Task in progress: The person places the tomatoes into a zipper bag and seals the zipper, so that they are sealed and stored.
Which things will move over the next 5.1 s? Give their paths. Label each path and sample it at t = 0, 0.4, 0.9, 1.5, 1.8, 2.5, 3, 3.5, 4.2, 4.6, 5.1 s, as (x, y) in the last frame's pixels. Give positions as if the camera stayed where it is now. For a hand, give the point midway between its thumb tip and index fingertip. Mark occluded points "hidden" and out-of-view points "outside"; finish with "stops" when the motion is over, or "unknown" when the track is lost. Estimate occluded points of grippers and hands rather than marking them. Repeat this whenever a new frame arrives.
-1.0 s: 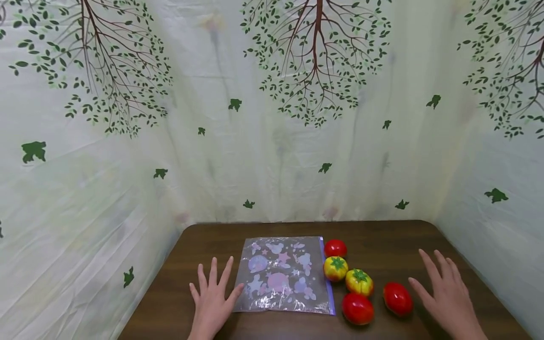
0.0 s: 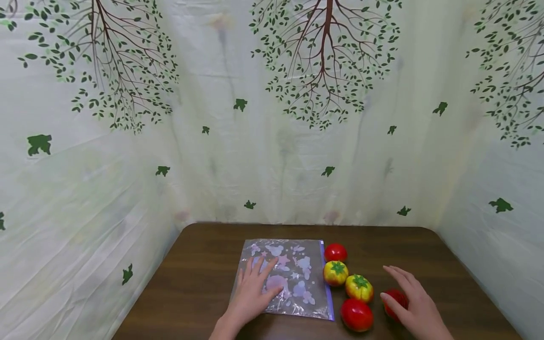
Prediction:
clear patterned zipper bag: (282, 279) (282, 279) (282, 279) (280, 277) (277, 277) (272, 273) stops
left hand: (272, 272) (293, 276) (298, 284) (295, 286) (291, 284) (283, 276) (281, 268) (279, 274) (272, 272) (264, 269) (265, 267)
right hand: (372, 279) (357, 285) (344, 289) (326, 288) (321, 280) (311, 269) (306, 265) (303, 274) (303, 277) stops

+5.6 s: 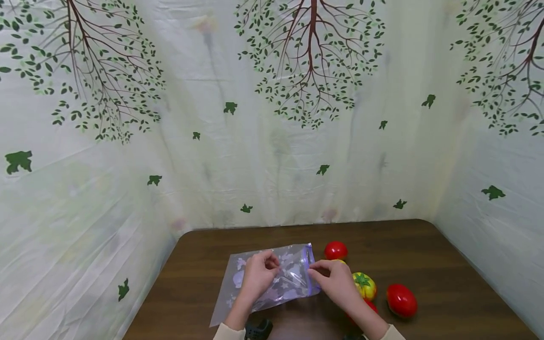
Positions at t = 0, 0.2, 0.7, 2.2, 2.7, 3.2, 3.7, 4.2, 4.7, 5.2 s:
left hand: (272, 267) (276, 264) (293, 258) (291, 267) (292, 271) stops
right hand: (301, 269) (298, 270) (295, 269) (299, 276) (309, 269) (315, 272) (328, 286) (339, 300) (341, 312) (340, 320)

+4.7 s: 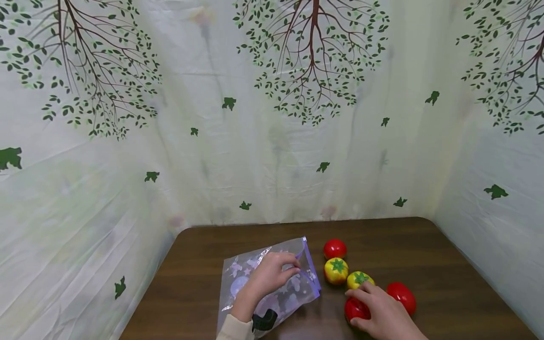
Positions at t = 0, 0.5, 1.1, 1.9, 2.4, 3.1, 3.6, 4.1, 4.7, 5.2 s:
red tomato: (359, 311) (357, 316) (354, 315) (341, 295) (332, 272) (322, 252) (316, 256) (312, 259) (298, 277) (277, 294)
left hand: (293, 269) (293, 270) (292, 270) (292, 269) (292, 267) (292, 261) (291, 259) (292, 261) (290, 259) (287, 259)
right hand: (340, 312) (339, 319) (338, 318) (323, 293) (316, 270) (309, 247) (304, 250) stops

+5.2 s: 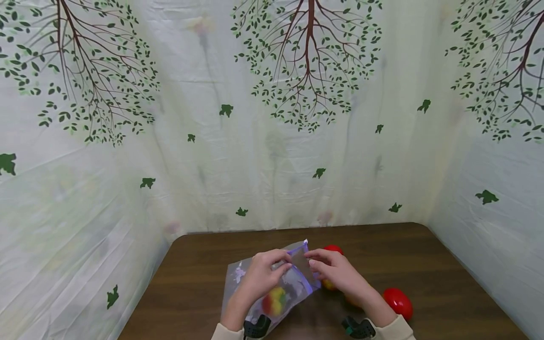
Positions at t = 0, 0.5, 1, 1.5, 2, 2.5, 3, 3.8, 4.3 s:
right hand: (299, 259) (307, 254) (313, 254) (317, 256) (318, 260) (318, 264) (318, 268) (317, 275) (316, 277)

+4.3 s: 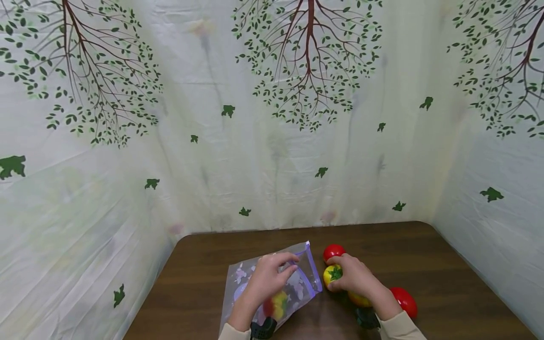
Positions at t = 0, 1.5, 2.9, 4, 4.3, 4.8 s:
yellow tomato with green top: (335, 277) (334, 275) (334, 267) (327, 267) (324, 268) (319, 273)
right hand: (319, 276) (319, 275) (319, 266) (311, 264) (308, 265) (304, 269)

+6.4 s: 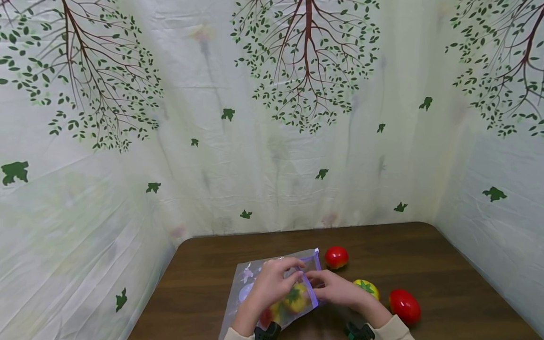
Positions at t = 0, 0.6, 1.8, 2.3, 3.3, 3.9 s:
yellow tomato with green top: (295, 297) (284, 309) (284, 301) stops
right hand: (293, 286) (290, 293) (305, 267) (316, 260) (339, 270) (344, 281)

